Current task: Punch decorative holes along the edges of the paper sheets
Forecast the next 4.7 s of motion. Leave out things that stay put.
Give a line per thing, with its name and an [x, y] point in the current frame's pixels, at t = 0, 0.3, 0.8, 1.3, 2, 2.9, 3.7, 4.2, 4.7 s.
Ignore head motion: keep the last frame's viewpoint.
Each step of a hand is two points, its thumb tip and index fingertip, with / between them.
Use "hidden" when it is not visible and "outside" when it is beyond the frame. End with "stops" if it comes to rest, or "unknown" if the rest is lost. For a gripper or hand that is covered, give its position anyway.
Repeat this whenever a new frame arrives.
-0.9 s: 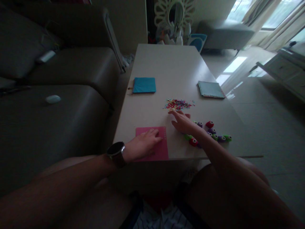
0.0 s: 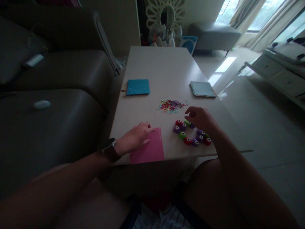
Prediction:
green craft hole punch: [186, 123] [186, 123] [186, 123] [186, 123] [189, 123] [169, 130] [167, 134] [166, 137] [167, 141]
left hand: [149, 140]/[154, 133] [145, 134]/[149, 127] [146, 134]/[149, 128] [145, 135]/[149, 129] [145, 135]/[149, 131] [146, 127]/[148, 128] [146, 127]/[149, 128] [155, 142]/[156, 137] [153, 146]/[159, 145]
right hand: [187, 117]/[185, 116] [187, 117]/[187, 118] [192, 121]/[188, 119] [192, 123]/[185, 122] [192, 124]/[184, 123] [172, 131]/[171, 130] [167, 136]/[167, 136] [164, 138]/[163, 138] [167, 140]/[164, 143]

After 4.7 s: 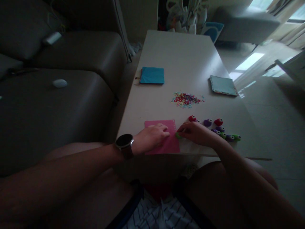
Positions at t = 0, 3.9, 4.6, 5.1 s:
green craft hole punch: [179, 135] [188, 129] stops
right hand: [179, 134]/[175, 137] [196, 117]/[195, 118] [208, 118]/[206, 121] [219, 116]/[215, 117]

